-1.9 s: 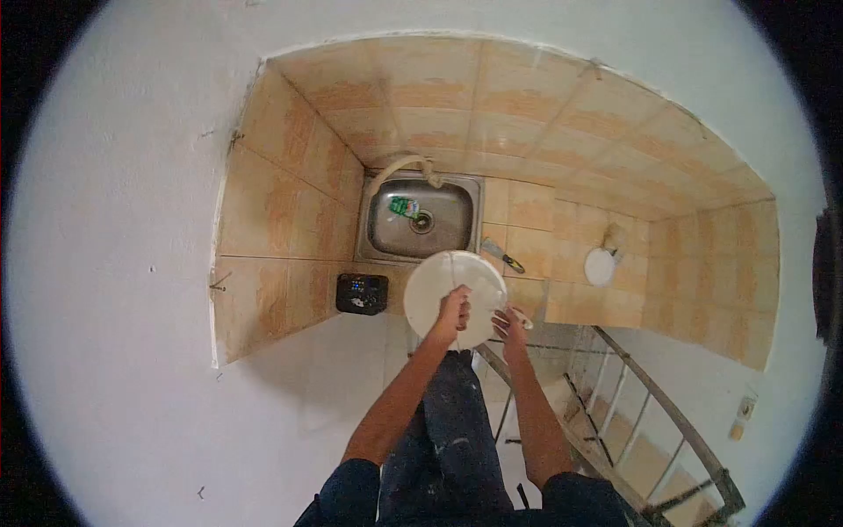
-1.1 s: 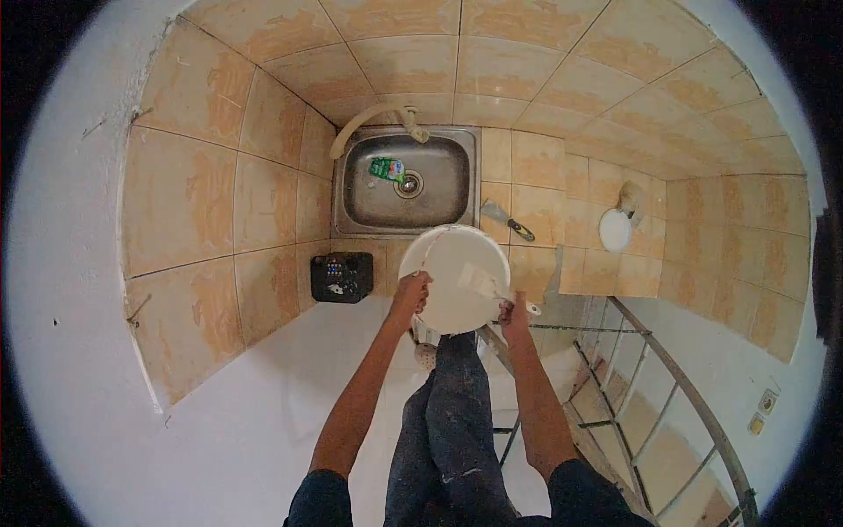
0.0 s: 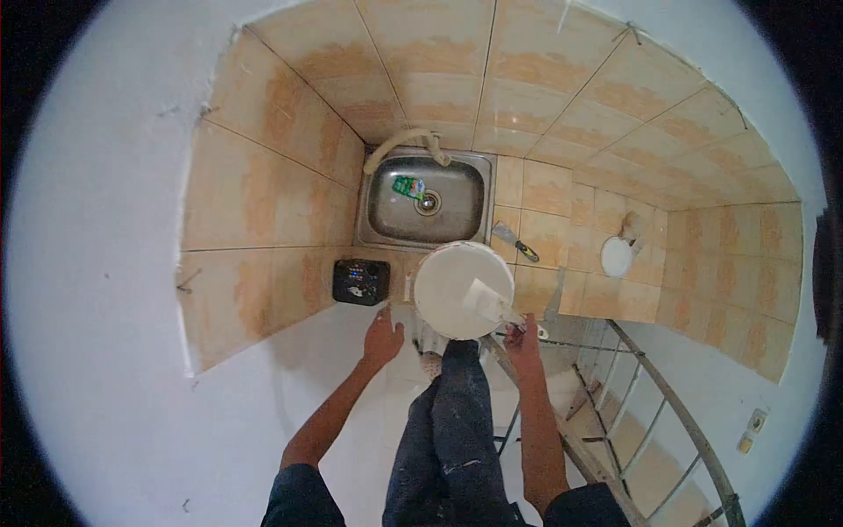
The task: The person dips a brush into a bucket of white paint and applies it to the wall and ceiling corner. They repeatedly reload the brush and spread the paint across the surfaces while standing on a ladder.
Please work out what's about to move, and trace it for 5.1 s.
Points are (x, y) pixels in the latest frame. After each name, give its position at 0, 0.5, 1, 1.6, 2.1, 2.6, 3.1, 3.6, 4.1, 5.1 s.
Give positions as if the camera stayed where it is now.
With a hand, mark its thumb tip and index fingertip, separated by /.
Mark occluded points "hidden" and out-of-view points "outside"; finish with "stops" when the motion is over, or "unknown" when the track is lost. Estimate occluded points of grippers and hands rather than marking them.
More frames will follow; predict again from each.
paint brush: (503, 312) (513, 348) (557, 389) (522, 385) (535, 387) hidden hidden hidden hidden hidden
left hand: (398, 325)/(386, 306) (411, 316)/(448, 303) (312, 360)/(364, 329) (121, 511)/(147, 485) unknown
right hand: (532, 312)/(517, 317) (564, 344)/(540, 354) (621, 404)/(593, 403) (569, 413)/(560, 391) (614, 428)/(588, 404) unknown

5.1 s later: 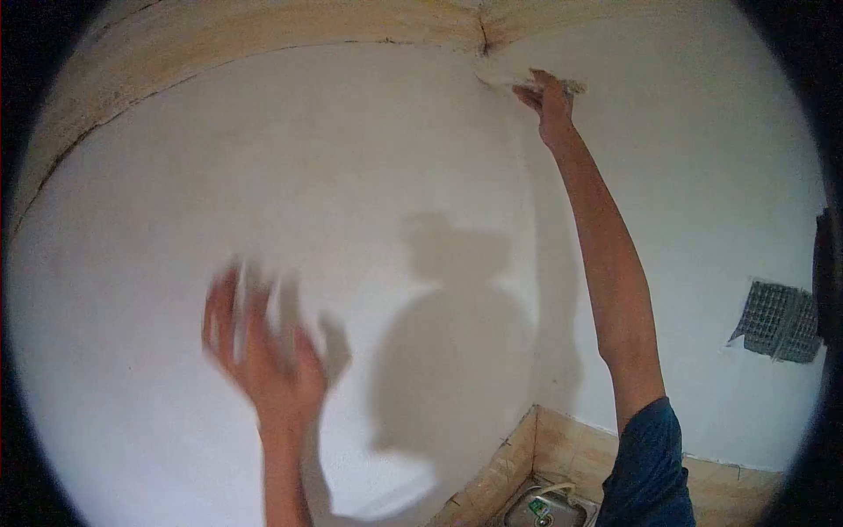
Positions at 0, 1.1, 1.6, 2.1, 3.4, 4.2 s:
paint brush: (527, 84) (508, 75) (512, 98) (521, 103) (536, 185) (529, 175)
left hand: (302, 324)/(264, 278) (332, 203)/(314, 150) (327, 207)/(314, 154) (328, 208)/(313, 156) (321, 205)/(312, 155) (328, 205)/(316, 153)
right hand: (538, 65)/(528, 66) (503, 79)/(512, 75) (514, 92)/(519, 95) (522, 97)/(526, 102) (537, 168)/(531, 178) (531, 160)/(525, 169)

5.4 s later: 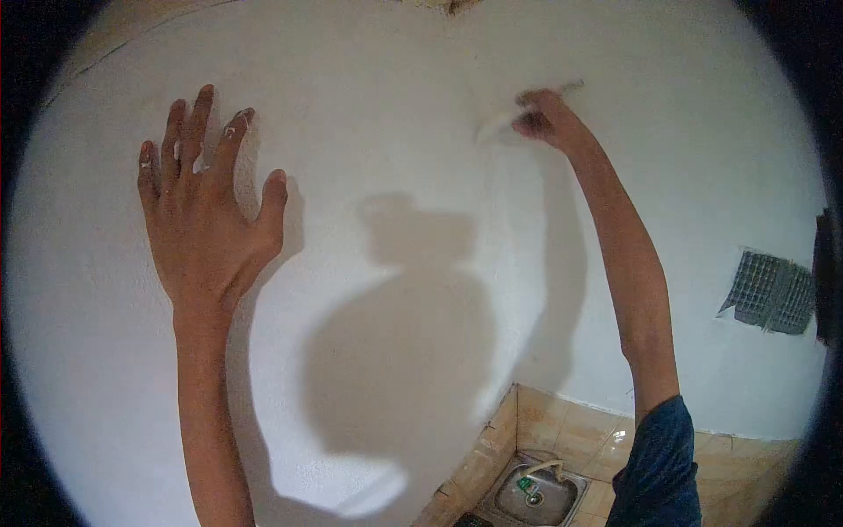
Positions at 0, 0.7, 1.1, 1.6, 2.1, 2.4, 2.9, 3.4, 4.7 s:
paint brush: (523, 112) (541, 243) (514, 181) (514, 273) (500, 378) (492, 290) (490, 375) (485, 314) (467, 333)
left hand: (252, 176)/(241, 114) (259, 170)/(243, 110) (252, 163)/(245, 108) (262, 163)/(248, 107) (261, 178)/(231, 124) stops
right hand: (518, 102)/(516, 101) (542, 234)/(533, 238) (519, 160)/(508, 162) (516, 257)/(507, 260) (503, 364)/(495, 369) (489, 279)/(479, 280) (493, 368)/(484, 372) (481, 298)/(472, 302) (469, 315)/(459, 313)

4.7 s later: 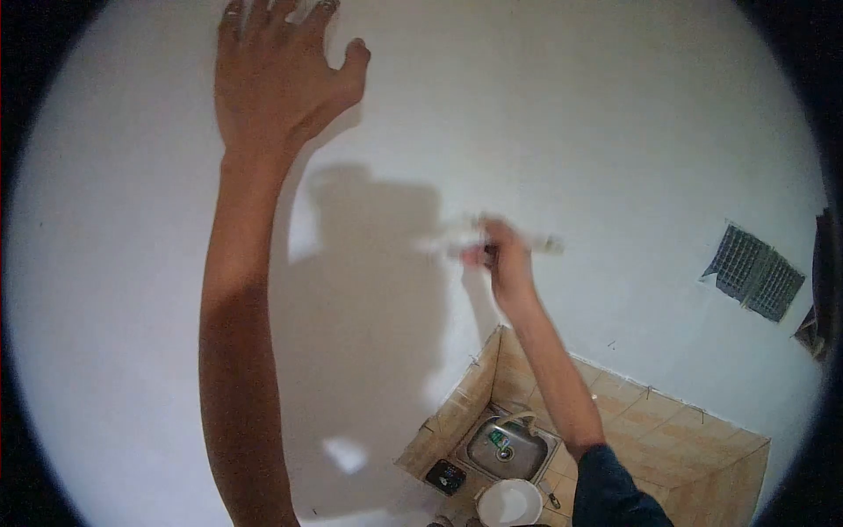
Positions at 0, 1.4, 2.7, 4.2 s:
paint brush: (485, 240) (364, 112) (400, 247) (500, 375)
left hand: (358, 41)/(327, 1) (214, 395)/(183, 342) (235, 439)/(213, 397) (237, 412)/(230, 390)
right hand: (489, 221)/(477, 221) (366, 81)/(346, 92) (399, 224)/(386, 238) (534, 381)/(507, 370)

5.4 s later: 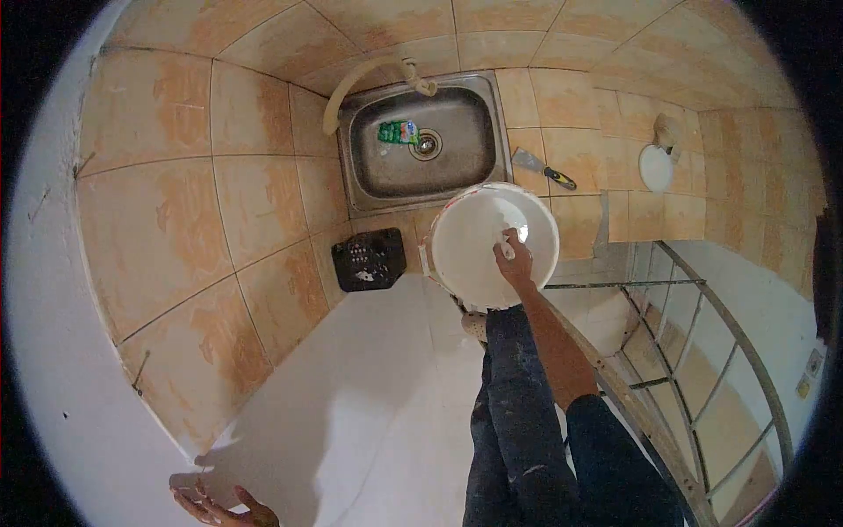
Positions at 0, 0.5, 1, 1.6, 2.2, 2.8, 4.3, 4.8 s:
paint brush: (507, 240) (531, 271) (531, 263) (528, 257) (527, 257) (515, 270) (531, 288) (551, 315)
left hand: (229, 489)/(198, 491) (229, 489)/(190, 487) (234, 478)/(198, 473) (234, 481)/(193, 477) (236, 483)/(200, 478) (236, 481)/(200, 475) (249, 485)/(214, 472) outside
right hand: (496, 246)/(506, 231) (540, 267)/(538, 263) (537, 263)/(545, 253) (538, 260)/(545, 251) (538, 261)/(544, 253) (518, 279)/(518, 261) (545, 279)/(541, 281) (600, 301)/(566, 316)

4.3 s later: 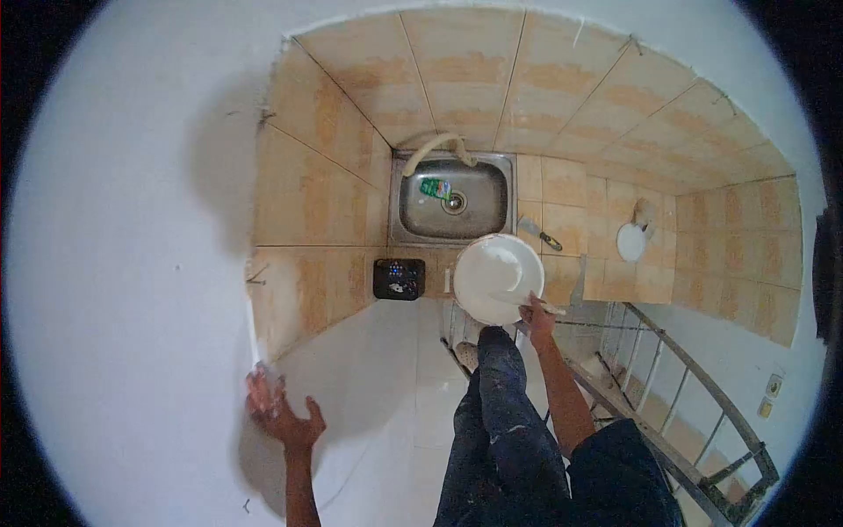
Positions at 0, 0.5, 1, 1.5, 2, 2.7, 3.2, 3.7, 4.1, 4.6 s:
left hand: (302, 397)/(278, 376) (281, 481)/(244, 462) unknown
right hand: (533, 294)/(529, 297) (565, 292)/(545, 300) unknown

